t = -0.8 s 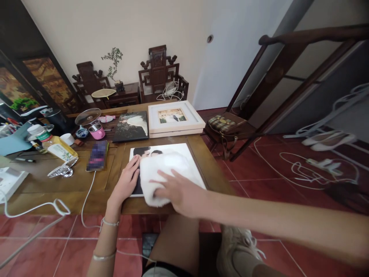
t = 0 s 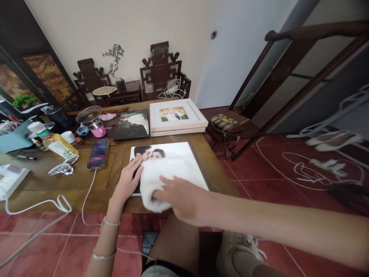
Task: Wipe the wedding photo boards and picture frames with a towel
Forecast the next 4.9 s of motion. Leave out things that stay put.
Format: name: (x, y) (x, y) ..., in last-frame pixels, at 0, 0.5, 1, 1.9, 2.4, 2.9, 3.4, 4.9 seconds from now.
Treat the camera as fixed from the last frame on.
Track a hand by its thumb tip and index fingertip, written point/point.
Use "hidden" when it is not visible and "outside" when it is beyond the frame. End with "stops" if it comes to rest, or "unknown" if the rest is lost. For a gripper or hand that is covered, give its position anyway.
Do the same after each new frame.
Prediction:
white towel: (165, 178) (141, 145) (184, 143) (185, 143) (180, 190) (181, 143) (174, 192) (159, 144)
right hand: (174, 203)/(154, 199) (142, 156)/(129, 155) (193, 154)/(173, 153) (195, 157)/(174, 154) (199, 221)/(171, 217) (188, 157)/(169, 152) (188, 220)/(161, 218) (158, 160)/(148, 156)

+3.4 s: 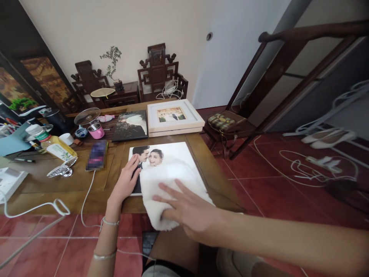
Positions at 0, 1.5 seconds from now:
white towel: (172, 191) (157, 145)
right hand: (186, 218)/(160, 217) (156, 160)/(147, 156)

